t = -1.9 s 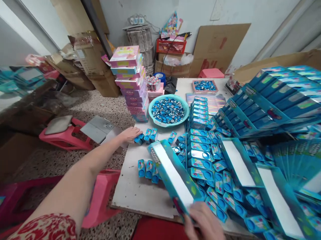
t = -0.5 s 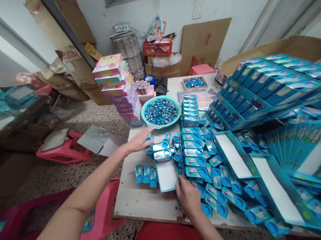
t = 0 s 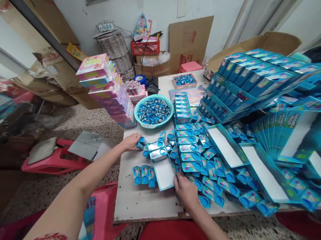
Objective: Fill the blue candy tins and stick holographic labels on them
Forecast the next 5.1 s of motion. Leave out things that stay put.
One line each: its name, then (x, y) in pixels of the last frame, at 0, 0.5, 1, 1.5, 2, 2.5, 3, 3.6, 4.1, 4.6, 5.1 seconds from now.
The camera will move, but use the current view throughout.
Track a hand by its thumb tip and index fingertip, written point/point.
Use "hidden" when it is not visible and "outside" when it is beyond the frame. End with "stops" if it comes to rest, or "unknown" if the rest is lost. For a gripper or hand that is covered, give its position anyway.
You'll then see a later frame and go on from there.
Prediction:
blue cardboard display tray: (162, 169) (163, 169) (163, 170) (163, 169) (163, 169) (162, 167) (162, 164) stops
bunch of blue candy tins: (141, 143) (129, 149) (160, 161) (162, 161) (163, 167) (162, 161) stops
bunch of blue candy tins: (141, 175) (141, 175) (141, 175) (141, 175) (141, 175) (141, 175) (141, 175) (139, 181) (140, 182) (140, 182) (133, 184)
left hand: (139, 148)/(140, 139) (133, 155)/(128, 143) (174, 171)/(170, 153) (172, 178)/(169, 154) (165, 151)/(159, 136) (168, 175)/(172, 157) (170, 163)/(158, 141) (132, 187)/(146, 169) (135, 179)/(148, 171) (139, 187)/(143, 171) (135, 188)/(129, 171)
right hand: (177, 176)/(176, 174) (174, 179)/(175, 171) (178, 179)/(175, 171) (177, 180)/(175, 170) (169, 177)/(173, 164) (172, 175)/(172, 160) (175, 177)/(172, 161) (171, 176)/(173, 165) (171, 176)/(173, 164) (172, 189)/(173, 176) (175, 184)/(175, 174)

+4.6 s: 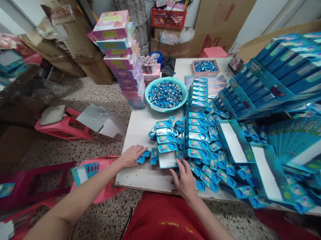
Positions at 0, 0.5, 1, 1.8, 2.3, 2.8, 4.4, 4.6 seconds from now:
blue cardboard display tray: (167, 144) (166, 144) (166, 144) (168, 142) (168, 144) (139, 172) (146, 163) (146, 163)
blue display tray full of tins: (198, 135) (198, 135) (198, 135) (198, 135) (198, 135) (198, 135) (188, 146) (192, 156)
bunch of blue candy tins: (143, 157) (136, 156) (176, 159) (177, 157) (171, 160) hidden hidden hidden
left hand: (141, 161)/(146, 149) (138, 161)/(134, 146) (174, 164)/(175, 146) (187, 171)/(185, 145) (166, 118)/(166, 123) (112, 159)/(118, 152) (171, 135)/(166, 133) (163, 149)/(163, 150)
right hand: (173, 169)/(176, 158) (177, 165)/(178, 157) (180, 164)/(177, 155) (181, 165)/(177, 157) (171, 166)/(168, 164) (162, 172)/(164, 159) (208, 164)/(215, 139) (218, 156)/(226, 137)

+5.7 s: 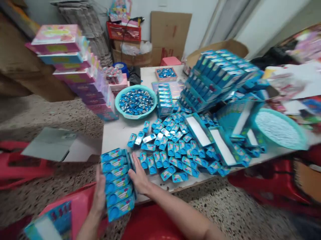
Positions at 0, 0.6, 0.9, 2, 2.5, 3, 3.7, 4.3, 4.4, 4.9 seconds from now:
blue display tray full of tins: (117, 183) (127, 173) stops
blue cardboard display tray: (224, 146) (221, 141) (234, 150) (190, 147) (189, 146) (187, 143) (190, 143) (192, 140) (192, 140) (189, 144)
bunch of blue candy tins: hidden hidden hidden (140, 157) (142, 155) (148, 151) (188, 129) (192, 131) stops
left hand: (103, 172)/(100, 166) (183, 181)/(177, 158) (180, 183)/(171, 167) (153, 164)/(138, 151) (153, 156)/(134, 151) (155, 153)/(139, 140) (193, 138)/(190, 119) (195, 133)/(188, 118) (189, 123)/(183, 117) (185, 124)/(183, 120)
right hand: (126, 172)/(132, 153) (220, 150)/(230, 146) (231, 160)/(244, 154) (190, 160)/(193, 148) (192, 157)/(199, 143) (189, 155)/(199, 141) (190, 154)/(201, 139) (191, 150)/(201, 136) (190, 146)/(200, 133) (190, 145)/(192, 132)

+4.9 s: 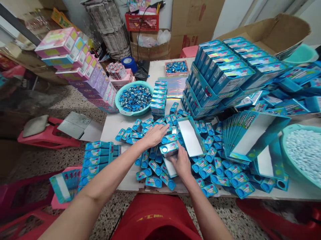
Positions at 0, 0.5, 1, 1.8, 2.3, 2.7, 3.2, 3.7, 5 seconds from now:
bunch of blue candy tins: hidden hidden hidden (142, 160) (143, 159) (141, 158) (131, 160) (123, 147) (172, 158)
left hand: (167, 132)/(170, 126) (167, 151)/(172, 136) (167, 147)/(170, 130) (133, 142)/(141, 134) (148, 168)/(141, 146) (142, 161)/(140, 147) (129, 165)/(132, 150) (125, 153)/(112, 137) (157, 154)/(156, 142)
right hand: (171, 155)/(177, 141) (179, 155)/(176, 149) (177, 157)/(176, 152) (176, 165)/(179, 157) (165, 180)/(164, 174) (143, 181)/(142, 169) (137, 173)/(133, 165) (137, 178)/(134, 169) (183, 180)/(173, 170)

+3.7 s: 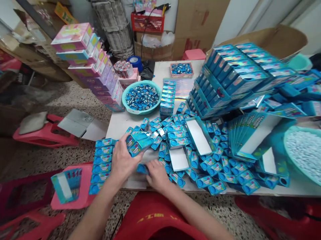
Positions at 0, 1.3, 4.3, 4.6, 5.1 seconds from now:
blue cardboard display tray: (178, 147) (182, 149) (138, 168) (140, 164) (143, 164)
bunch of blue candy tins: (139, 143) (187, 154) hidden hidden hidden
bunch of blue candy tins: hidden hidden (167, 170) (167, 170) (174, 171)
left hand: (141, 149)/(128, 132) (172, 150)/(170, 138) (138, 163)/(136, 158) (142, 169)/(138, 159) (159, 173)/(168, 168)
right hand: (149, 174)/(145, 165) (199, 174)/(189, 165) (141, 166)/(145, 155) (150, 175)/(151, 161) (178, 179)/(181, 167)

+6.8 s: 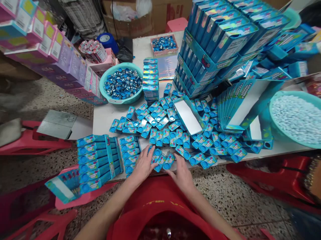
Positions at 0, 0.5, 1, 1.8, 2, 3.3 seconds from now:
blue cardboard display tray: (189, 117) (189, 117) (189, 117) (186, 118) (184, 119) (181, 126)
bunch of blue candy tins: (162, 161) (161, 165) (162, 166) (161, 172) (160, 162) (180, 108)
left hand: (157, 163)/(155, 147) (154, 169)/(154, 169) (163, 179)/(157, 165) (159, 177)/(159, 160) (160, 169)/(153, 148) (151, 158)/(151, 151)
right hand: (168, 169)/(172, 155) (171, 169)/(162, 158) (169, 170)/(162, 156) (196, 121)/(198, 118) (194, 126)/(194, 124) (155, 167)/(161, 148)

